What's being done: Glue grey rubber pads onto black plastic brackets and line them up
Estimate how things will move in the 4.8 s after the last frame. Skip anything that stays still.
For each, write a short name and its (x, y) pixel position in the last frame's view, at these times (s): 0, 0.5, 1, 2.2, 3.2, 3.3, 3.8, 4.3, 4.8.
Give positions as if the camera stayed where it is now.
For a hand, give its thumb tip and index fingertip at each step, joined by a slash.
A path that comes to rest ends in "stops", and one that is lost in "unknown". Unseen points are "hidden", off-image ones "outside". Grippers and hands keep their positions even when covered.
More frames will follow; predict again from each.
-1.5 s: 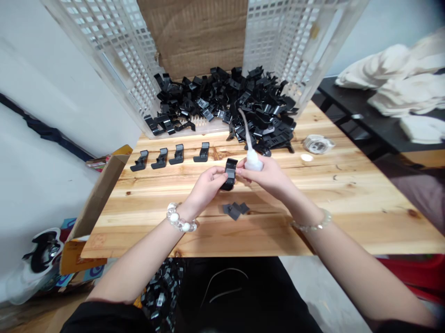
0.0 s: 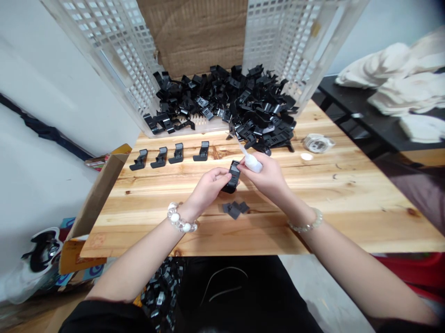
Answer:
white glue bottle with long nozzle: (252, 163) (251, 164) (254, 159) (281, 145) (296, 141) (307, 139) (295, 144) (256, 159) (248, 172)
black plastic bracket: (232, 178) (233, 178) (234, 177) (174, 159) (131, 185) stops
black plastic bracket: hidden hidden hidden hidden hidden hidden (253, 140) (237, 174) (213, 169)
grey rubber pad: (235, 168) (236, 167) (236, 168) (176, 148) (135, 175) stops
left hand: (234, 174)/(236, 177) (235, 174)/(236, 177) (237, 176)/(236, 176) (176, 158)/(174, 156) (191, 160)/(193, 160) (220, 157)/(220, 158) (249, 147)/(253, 134) (240, 181)/(236, 177) (220, 164)/(215, 164)
right hand: (238, 166)/(242, 168) (238, 167)/(243, 167) (237, 167)/(246, 163) (258, 148)/(268, 148) (271, 141)/(281, 142) (281, 137)/(292, 139) (276, 140)/(285, 142) (239, 166)/(243, 159) (235, 191)/(237, 182)

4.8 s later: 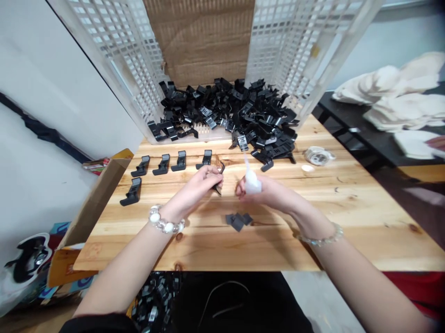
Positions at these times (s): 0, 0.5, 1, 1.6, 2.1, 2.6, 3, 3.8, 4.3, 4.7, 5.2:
white glue bottle with long nozzle: (252, 183) (240, 200) (259, 175) (261, 174) (264, 173) (256, 177) (257, 173) (291, 148) (303, 154) stops
black plastic bracket: (218, 179) (204, 171) (226, 185) (224, 184) (225, 191) (231, 185) (229, 182) (230, 187) (235, 197) stops
grey rubber pad: hidden (239, 218) (239, 188) (237, 183) (241, 178) (234, 185) (230, 182) (232, 185) (237, 194) stops
left hand: (225, 175)/(219, 174) (214, 168)/(211, 168) (236, 182)/(240, 182) (236, 180)/(240, 181) (229, 178)/(236, 185) (233, 179)/(245, 183) (232, 182)/(239, 179) (235, 185)/(238, 188) (242, 194)/(240, 201) (238, 192)/(241, 201) (237, 192)/(241, 201)
right hand: (239, 203)/(241, 193) (240, 215)/(237, 210) (239, 190)/(247, 180) (238, 184)/(247, 177) (242, 180)/(245, 176) (236, 184)/(243, 184) (246, 168)/(256, 169) (294, 142)/(295, 148) (294, 148)/(303, 150) (292, 151)/(299, 151) (289, 152)/(296, 151)

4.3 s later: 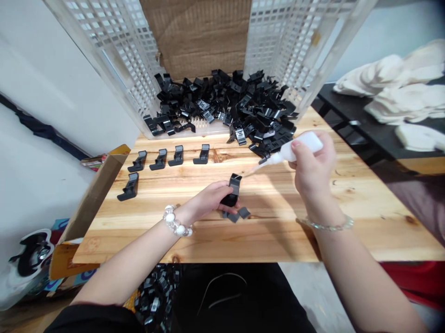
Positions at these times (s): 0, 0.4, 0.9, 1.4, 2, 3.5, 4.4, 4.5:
white glue bottle with long nozzle: (300, 146) (299, 148) (298, 148) (297, 149) (289, 144) (256, 168) stops
black plastic bracket: (232, 191) (232, 190) (231, 190) (231, 190) (227, 182) (233, 187) stops
grey rubber pad: (234, 188) (234, 187) (234, 187) (233, 187) (229, 180) (235, 177) stops
left hand: (239, 187)/(237, 195) (235, 186)/(238, 195) (234, 186)/(238, 194) (236, 186)/(240, 194) (232, 181)/(236, 185) (236, 184)/(238, 189) stops
right hand: (292, 140)/(301, 142) (289, 143)/(296, 143) (287, 144)/(294, 143) (288, 143)/(296, 144) (288, 139)/(297, 142) (238, 176)/(244, 173) stops

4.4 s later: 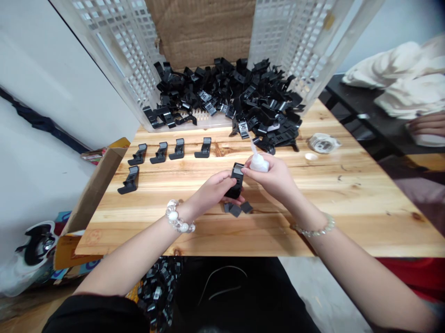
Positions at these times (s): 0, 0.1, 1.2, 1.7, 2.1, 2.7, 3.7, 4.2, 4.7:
black plastic bracket: (235, 181) (235, 181) (238, 181) (236, 184) (230, 185) (227, 185) (223, 182) (172, 158) (150, 178)
grey rubber pad: (238, 171) (238, 171) (240, 172) (237, 173) (233, 174) (231, 172) (226, 169) (186, 168) (155, 168)
left hand: (238, 178)/(243, 182) (237, 178)/(242, 183) (240, 181)/(245, 182) (241, 177)/(240, 178) (235, 172)/(236, 175) (235, 169)/(234, 172) (230, 167)/(229, 170) (174, 148)/(175, 147) (150, 161)/(151, 157)

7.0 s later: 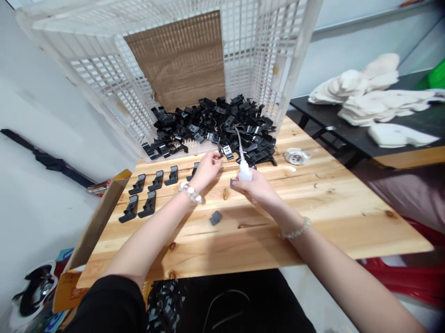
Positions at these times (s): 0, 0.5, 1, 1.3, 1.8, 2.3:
white glue bottle with long nozzle: (245, 173) (243, 175) (248, 171) (241, 177) (242, 175) (240, 181)
black plastic bracket: hidden (215, 154) (224, 180) (220, 189) (202, 189) (204, 197)
grey rubber pad: (234, 183) (227, 193) stops

